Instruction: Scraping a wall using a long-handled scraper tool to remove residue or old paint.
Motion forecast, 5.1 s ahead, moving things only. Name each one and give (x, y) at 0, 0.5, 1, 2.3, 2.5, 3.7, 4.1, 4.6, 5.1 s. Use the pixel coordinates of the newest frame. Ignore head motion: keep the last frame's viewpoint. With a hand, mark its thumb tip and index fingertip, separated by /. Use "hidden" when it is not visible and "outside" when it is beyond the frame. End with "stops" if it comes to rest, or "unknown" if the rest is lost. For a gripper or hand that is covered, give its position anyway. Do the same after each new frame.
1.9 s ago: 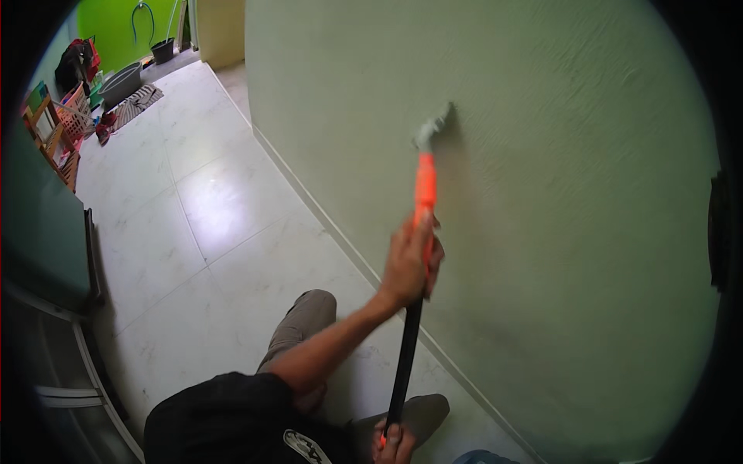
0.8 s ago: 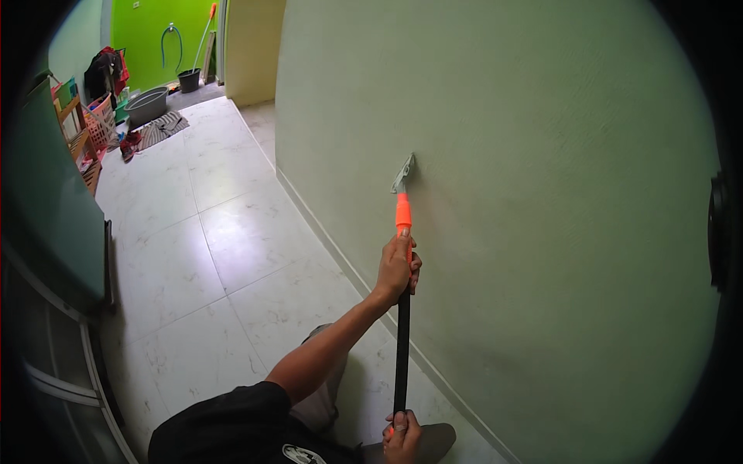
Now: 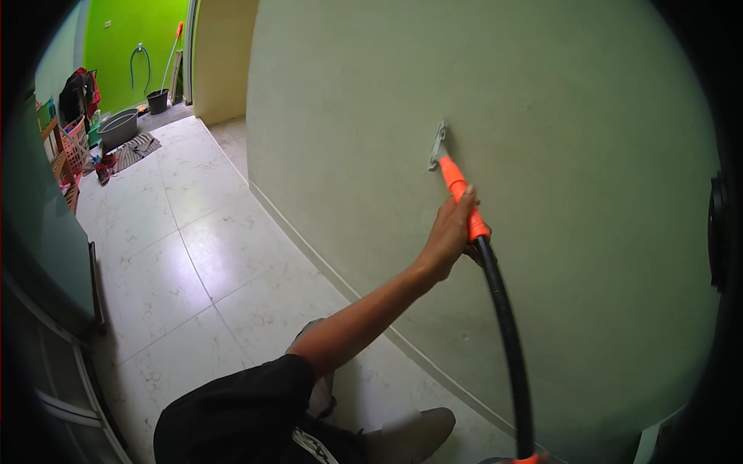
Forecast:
long-handled orange and black scraper: (497, 290) (515, 316) (508, 284) (528, 274) (531, 288) (480, 256) (537, 272) (517, 270) (426, 298)
left hand: (463, 184)/(466, 196) (505, 220)/(484, 219) (511, 214)/(476, 217) (497, 189)/(466, 198) (503, 198)/(473, 201) (467, 188)/(442, 200) (501, 204)/(475, 212) (483, 200)/(457, 208) (399, 231)/(378, 239)

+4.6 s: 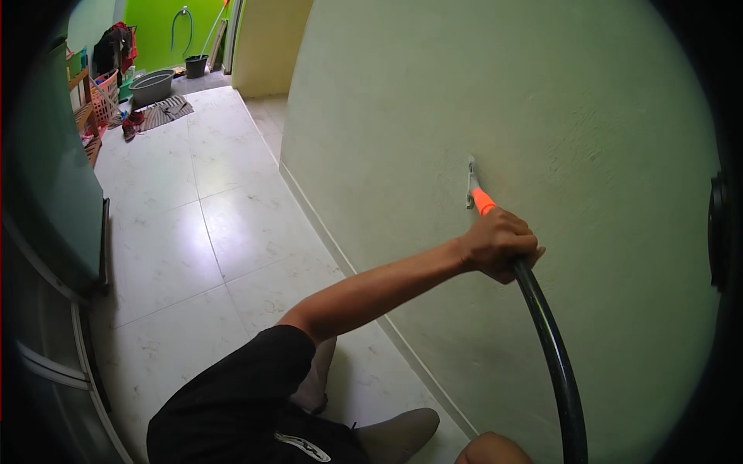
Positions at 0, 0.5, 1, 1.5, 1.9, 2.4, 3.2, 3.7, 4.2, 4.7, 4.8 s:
long-handled orange and black scraper: (542, 319) (455, 332) (370, 366) (525, 425) (504, 419) (297, 165) (316, 51) (317, 23) (330, 66) (320, 57) (323, 55)
left hand: (526, 246)/(500, 249) (434, 255)/(413, 259) (383, 331)/(367, 332) (512, 380)/(514, 371) unknown

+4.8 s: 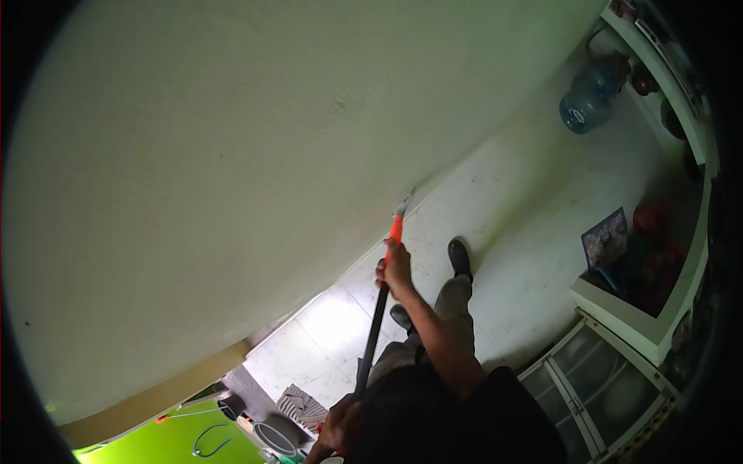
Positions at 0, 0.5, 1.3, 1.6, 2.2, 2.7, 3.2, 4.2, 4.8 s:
long-handled orange and black scraper: (377, 316) (394, 314) (397, 326) (395, 329) (393, 332) (393, 339) (373, 345) (394, 346) (386, 346)
left hand: (357, 411)/(359, 401) (387, 398)/(387, 394) (397, 404)/(401, 398) (396, 410)/(396, 403) (394, 413)/(396, 410) (395, 424)/(400, 421) (354, 440)/(364, 432) (394, 429)/(400, 420) (384, 427)/(390, 417)
right hand: (389, 232)/(383, 238) (402, 233)/(386, 246) (396, 233)/(383, 254) (397, 232)/(383, 254) (393, 233)/(380, 253) (393, 238)/(379, 256) (391, 235)/(373, 253) stops

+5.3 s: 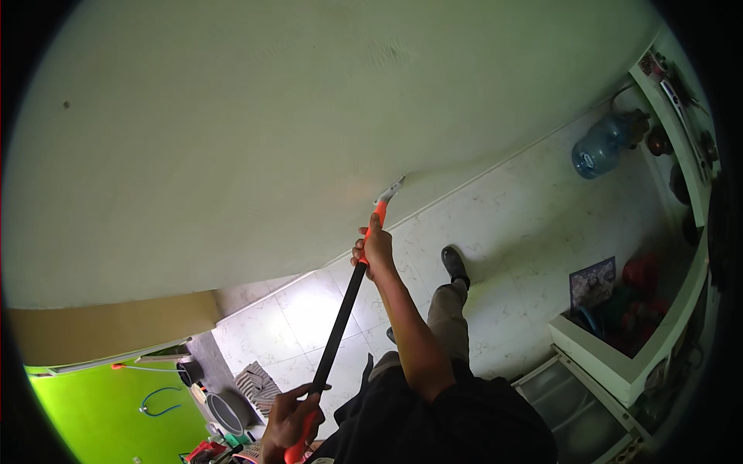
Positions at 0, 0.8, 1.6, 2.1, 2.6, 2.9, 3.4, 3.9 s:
long-handled orange and black scraper: (345, 311) (409, 266) (439, 345) (407, 331) (363, 310) (354, 311) (351, 293) (370, 286)
left hand: (315, 394)/(326, 388) (393, 317)/(397, 314) (418, 348)/(452, 344) (411, 309)/(408, 299) (378, 280)/(374, 268) (374, 275)/(371, 264) (367, 267)/(360, 257) (393, 256)/(383, 250)
right hand: (375, 209)/(358, 227) (432, 191)/(420, 200) (449, 327)/(436, 337) (396, 369)/(409, 347) (331, 389)/(343, 377) (317, 380)/(338, 373) (320, 363)/(331, 357) (336, 358)/(349, 353)

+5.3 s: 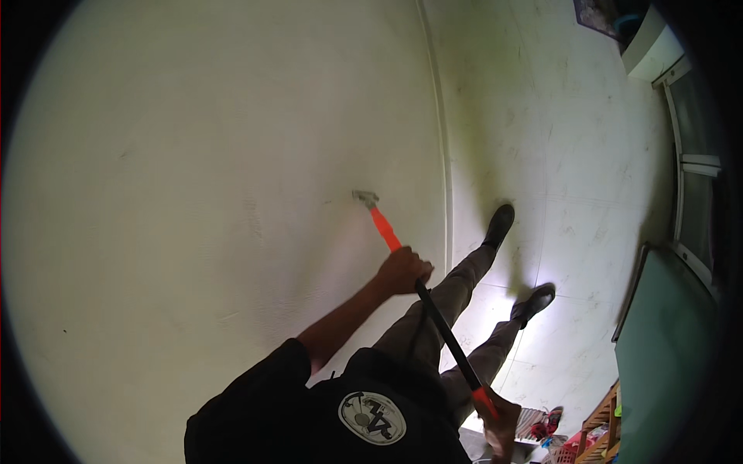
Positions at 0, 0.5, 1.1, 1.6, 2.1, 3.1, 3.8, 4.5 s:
long-handled orange and black scraper: (432, 309) (452, 303) (438, 278) (447, 243) (444, 240) (462, 264) (498, 224) (535, 151)
left hand: (424, 270)/(417, 271) (433, 266)/(419, 270) (424, 245)/(419, 243) (426, 209)/(420, 210) (423, 203)/(416, 203) (439, 235)/(432, 231) (458, 201)/(444, 205) (395, 159)/(354, 100)
right hand: (471, 394)/(482, 376) (507, 381)/(512, 369) (476, 372)/(484, 357) (497, 337)/(503, 317) (494, 335)/(499, 318) (544, 354)/(556, 332) (652, 252)/(654, 219) (562, 165)/(565, 145)

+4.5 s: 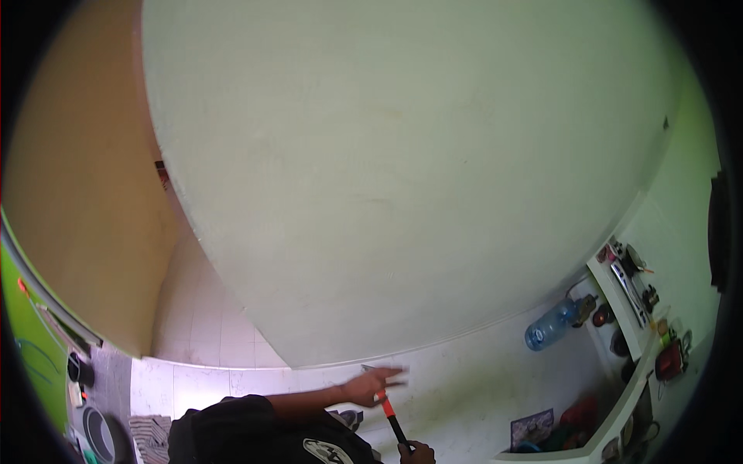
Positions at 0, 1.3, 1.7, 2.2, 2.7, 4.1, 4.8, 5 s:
long-handled orange and black scraper: (398, 432) (411, 457) (406, 449) (340, 375) (337, 356) (331, 317) (331, 319) (337, 322)
left hand: (382, 394)/(403, 379) (258, 193)/(234, 155) (351, 431)/(383, 413) (338, 339)/(308, 340) (312, 290)/(285, 302) (263, 258)/(258, 268) (253, 246)/(251, 256) (272, 239)/(260, 254)
right hand: (398, 443)/(406, 441) outside outside/(426, 463) (391, 455)/(388, 434) (451, 443)/(426, 459) (461, 387)/(437, 397) (466, 408)/(443, 392) (469, 411)/(447, 393)

